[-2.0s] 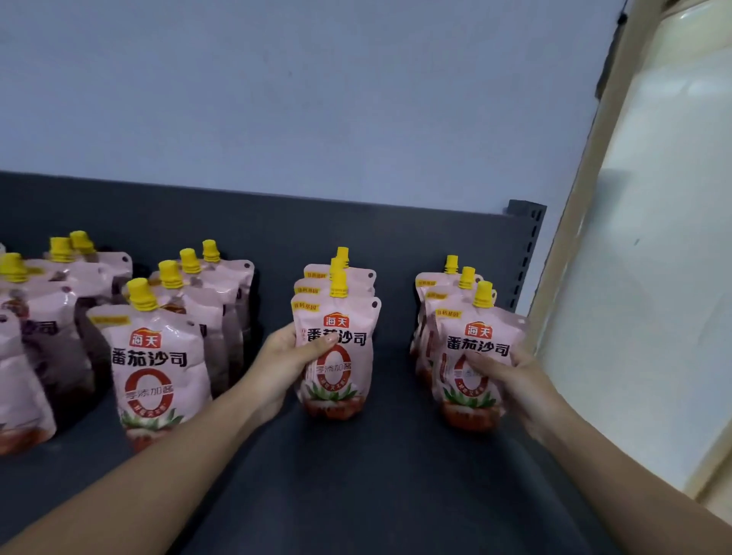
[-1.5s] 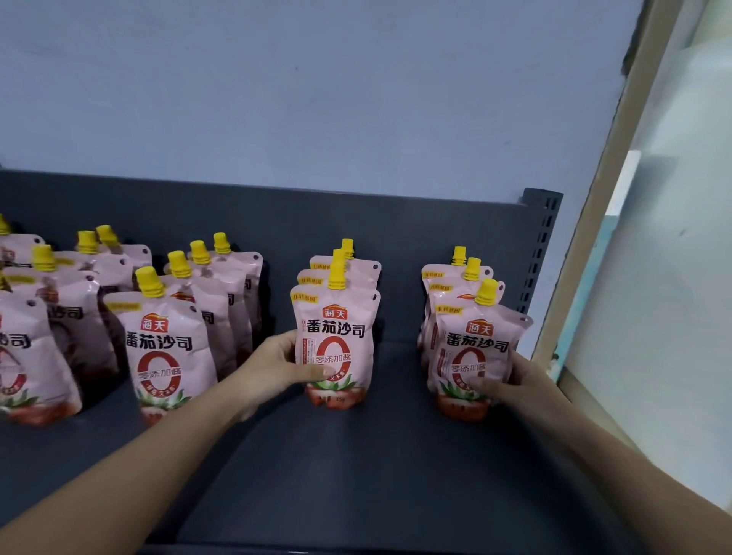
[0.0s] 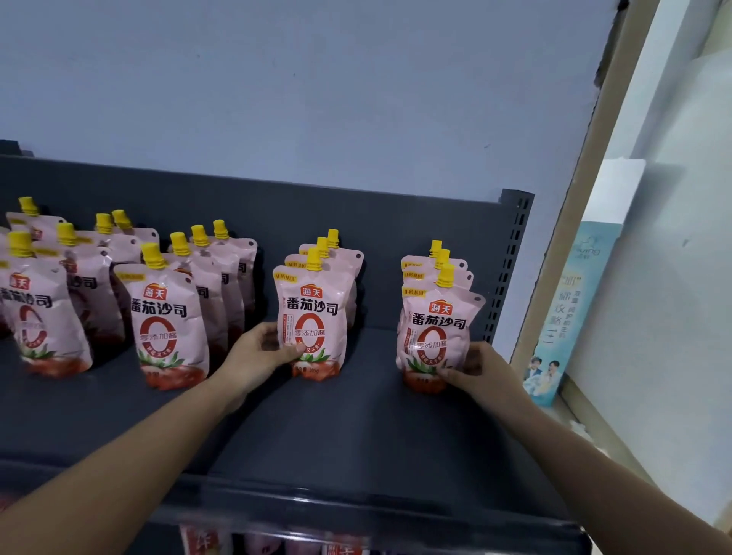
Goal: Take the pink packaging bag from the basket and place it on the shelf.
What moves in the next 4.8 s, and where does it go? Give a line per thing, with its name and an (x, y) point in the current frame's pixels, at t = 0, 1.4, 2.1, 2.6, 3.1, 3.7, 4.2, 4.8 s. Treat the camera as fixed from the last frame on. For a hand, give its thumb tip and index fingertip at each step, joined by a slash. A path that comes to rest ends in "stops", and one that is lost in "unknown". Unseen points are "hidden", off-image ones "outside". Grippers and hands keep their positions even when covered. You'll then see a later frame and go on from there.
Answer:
right hand: (435, 372)/(450, 352) outside outside outside outside outside outside outside

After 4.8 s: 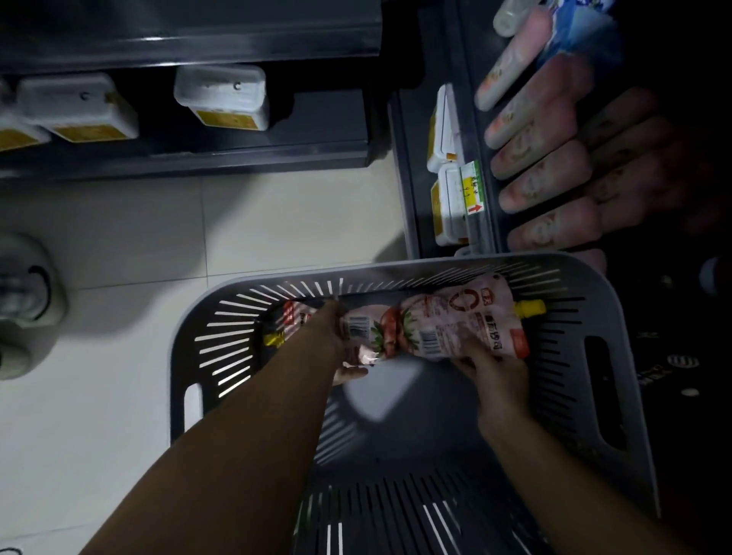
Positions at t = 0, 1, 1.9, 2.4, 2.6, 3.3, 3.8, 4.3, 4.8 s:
pink ketchup pouch with yellow cap: (349, 333) (343, 380) (359, 406) outside hidden hidden hidden hidden hidden
pink ketchup pouch with yellow cap: (461, 322) (415, 390) (456, 411) hidden hidden hidden hidden hidden hidden
left hand: (354, 304)/(363, 326) (322, 348)/(351, 356) (368, 382)/(374, 392) unknown
right hand: (458, 336)/(466, 322) (403, 412)/(417, 398) (461, 387)/(436, 396) unknown

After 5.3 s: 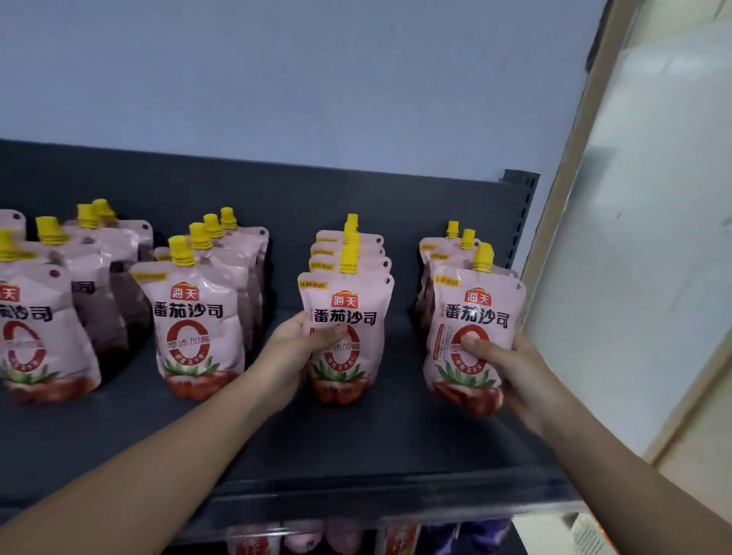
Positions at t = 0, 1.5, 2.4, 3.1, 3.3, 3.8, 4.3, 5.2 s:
pink ketchup pouch with yellow cap: (343, 335) (360, 337) stops
pink ketchup pouch with yellow cap: (471, 338) (508, 336) (501, 337) (503, 335) (505, 329) (498, 337) (525, 328) (481, 340)
left hand: (345, 332)/(350, 310) (508, 401)/(486, 323) (511, 381)/(497, 351) (516, 412)/(481, 293) (506, 403)/(506, 324) (481, 417)/(502, 337) (525, 419)/(474, 298) (489, 384)/(484, 343)
right hand: (462, 346)/(455, 322) (505, 340)/(483, 321) (501, 335)/(476, 315) (507, 384)/(504, 305) (515, 415)/(514, 312) (519, 407)/(507, 343) (560, 414)/(553, 329) (498, 361)/(497, 326)

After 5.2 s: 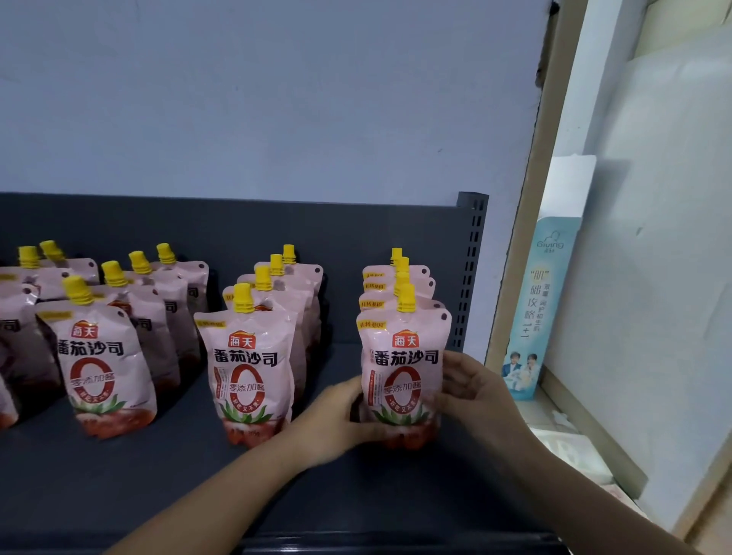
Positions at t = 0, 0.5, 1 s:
left hand: (403, 429)/(406, 381) (397, 421)/(397, 367) (402, 420)/(392, 372)
right hand: (422, 401)/(423, 362) (415, 399)/(417, 376) (418, 401)/(420, 378)

